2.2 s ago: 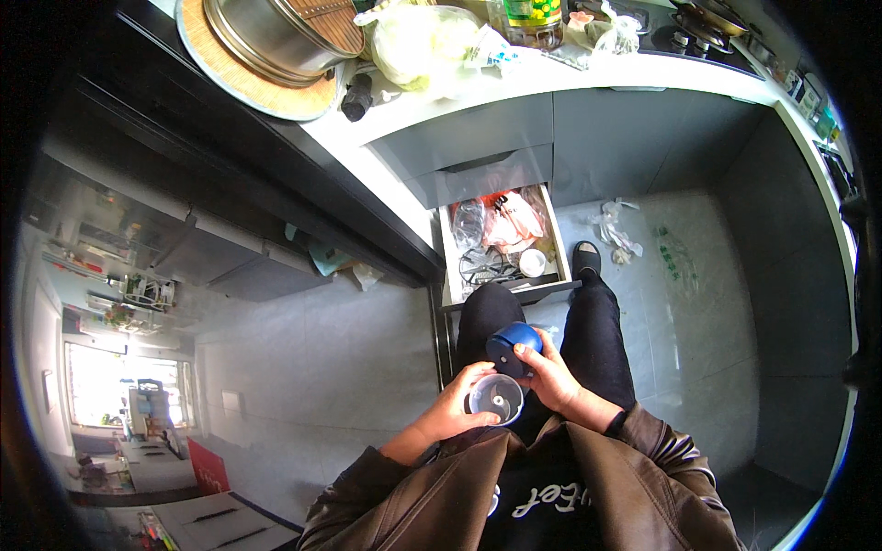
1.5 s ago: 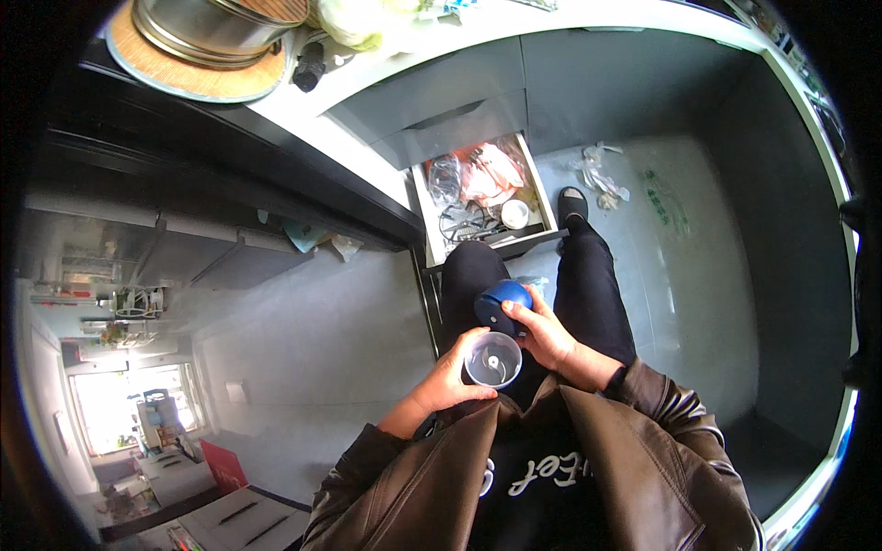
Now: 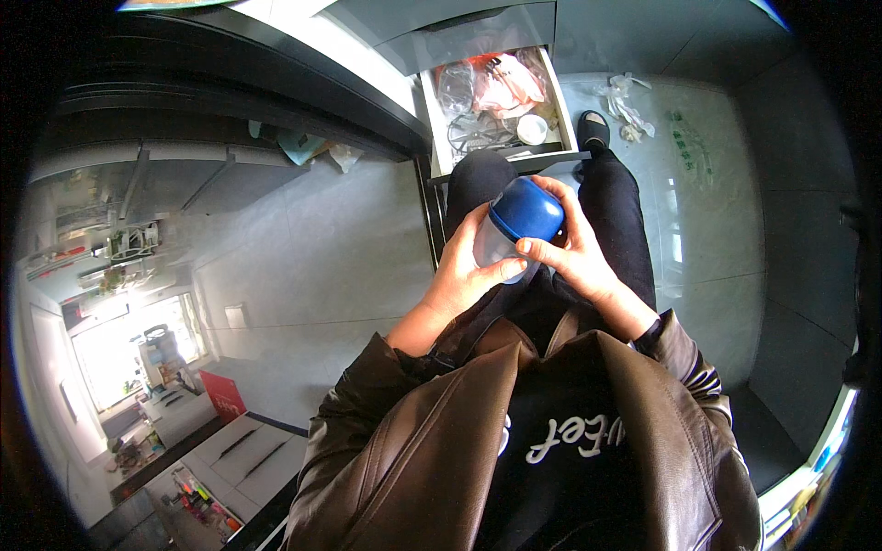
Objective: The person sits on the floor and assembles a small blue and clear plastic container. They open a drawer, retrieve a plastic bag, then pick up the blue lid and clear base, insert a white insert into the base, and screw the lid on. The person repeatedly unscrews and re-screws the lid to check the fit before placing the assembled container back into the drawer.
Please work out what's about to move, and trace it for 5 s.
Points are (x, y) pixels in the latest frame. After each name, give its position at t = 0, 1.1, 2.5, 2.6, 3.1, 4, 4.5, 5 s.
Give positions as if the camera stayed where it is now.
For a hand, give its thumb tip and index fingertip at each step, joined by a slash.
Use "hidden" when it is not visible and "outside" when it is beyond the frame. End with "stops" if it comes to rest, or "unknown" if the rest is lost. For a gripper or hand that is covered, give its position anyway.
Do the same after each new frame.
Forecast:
blue chopper lid: (528, 212) (528, 208) (533, 199) (533, 199) (540, 200) (574, 136) (555, 116) (553, 115)
clear plastic chopper base: (499, 251) (504, 254) (500, 237) (500, 237) (514, 236) (566, 164) (546, 140) (542, 141)
left hand: (522, 262)/(492, 205) (485, 226)/(510, 222) (517, 228)/(494, 185) (516, 228)/(495, 186) (515, 214)/(509, 190) (515, 144)/(519, 149) (529, 145)/(530, 146) (503, 137)/(505, 133)
right hand: (519, 249)/(535, 180) (522, 247)/(534, 177) (522, 236)/(539, 170) (522, 236)/(539, 170) (531, 233)/(544, 176) (594, 145)/(571, 135) (570, 127)/(551, 115) (565, 122)/(548, 114)

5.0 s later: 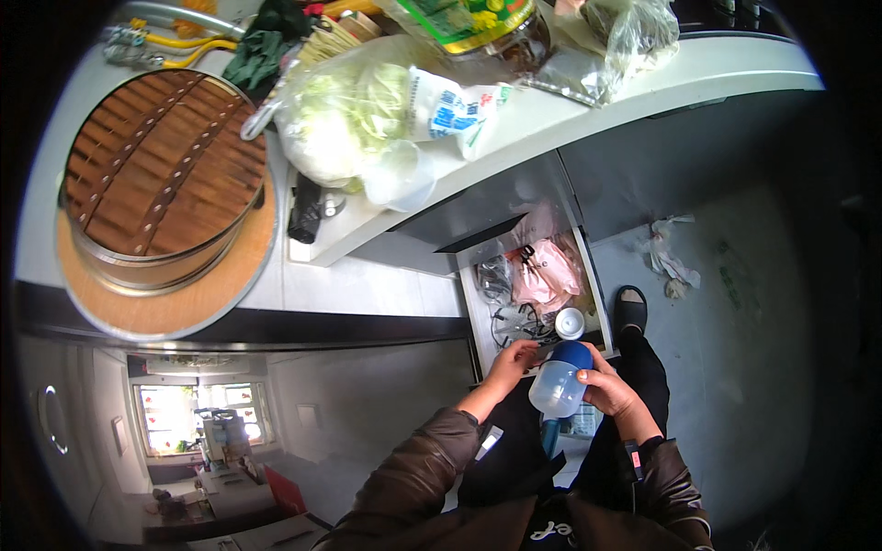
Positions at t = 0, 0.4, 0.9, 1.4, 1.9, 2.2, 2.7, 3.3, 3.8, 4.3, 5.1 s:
blue chopper lid: (571, 355) (581, 361) (622, 380) (608, 372) (613, 371) (610, 370) (604, 371) stops
clear plastic chopper base: (557, 388) (567, 391) (602, 409) (596, 410) (605, 405) (602, 406) (596, 406) (600, 403) (597, 401) (595, 402) (597, 415)
clear plastic bag: hidden hidden hidden hidden hidden (560, 290) (559, 287) (574, 297) (533, 304) (538, 302) (519, 333)
left hand: (533, 354)/(537, 345) (491, 358)/(497, 348) (511, 386)/(516, 375) (552, 330)/(551, 312) (578, 289)/(577, 281) (538, 294)/(544, 288) (546, 296)/(550, 288) (573, 275)/(570, 264) (512, 286)/(518, 275) (524, 279)/(523, 273) (462, 315)/(476, 319)
right hand: (577, 373)/(570, 345) (589, 377)/(579, 349) (633, 400)/(615, 367) (627, 392)/(602, 361) (635, 389)/(608, 360) (632, 390)/(605, 359) (626, 389)/(600, 360) (630, 388)/(602, 362) (627, 385)/(600, 359) (624, 386)/(597, 359) (623, 394)/(596, 356)

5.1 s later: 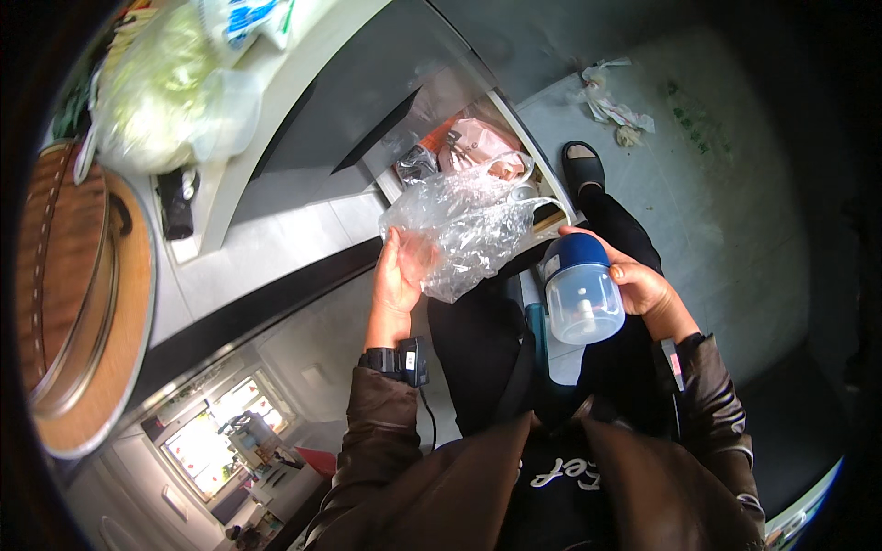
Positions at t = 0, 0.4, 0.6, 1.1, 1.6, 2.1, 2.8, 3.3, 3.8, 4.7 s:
blue chopper lid: (576, 253) (524, 345) (506, 366) (516, 362) (596, 326) (637, 328) (563, 334) (546, 351) hidden hidden
clear plastic chopper base: (584, 304) (537, 384) (523, 403) (531, 399) (596, 374) (633, 375) (559, 378) (526, 354) (550, 327) (507, 331)
clear plastic bag: (462, 227) (455, 337) (452, 354) (476, 359) (493, 379) (524, 378) (494, 376) (536, 390) (551, 358) (521, 328)
left hand: (388, 231)/(407, 229) (411, 329)/(414, 319) (408, 346)/(391, 320) (473, 300)/(468, 294) (404, 399)/(402, 393) (450, 438)/(445, 373) (526, 414)/(518, 402) (585, 455)/(621, 453) (560, 452)/(568, 412) (540, 397)/(550, 345)
right hand: (611, 275)/(561, 231) (541, 363)/(507, 323) (523, 384)/(493, 355) (537, 380)/(505, 347) (628, 378)/(588, 285) (673, 382)/(627, 279) (598, 361)/(554, 322) (553, 338)/(533, 318) (544, 313)/(546, 304) (540, 200)/(542, 178)

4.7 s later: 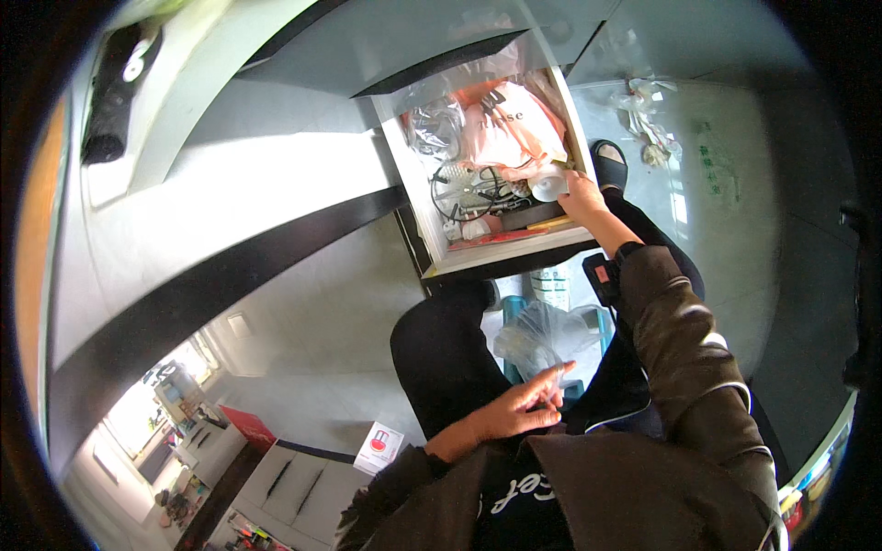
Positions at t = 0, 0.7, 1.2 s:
clear plastic chopper base: (524, 340) (523, 329) (552, 393)
clear plastic bag: (540, 340) (536, 326) (559, 389)
small white cup: (549, 183) (549, 189) (620, 348)
left hand: (557, 419)/(570, 363) (557, 408)/(557, 349) (553, 443)/(534, 366)
right hand: (561, 195)/(566, 172) (553, 184)/(541, 169) (604, 338)/(590, 316)

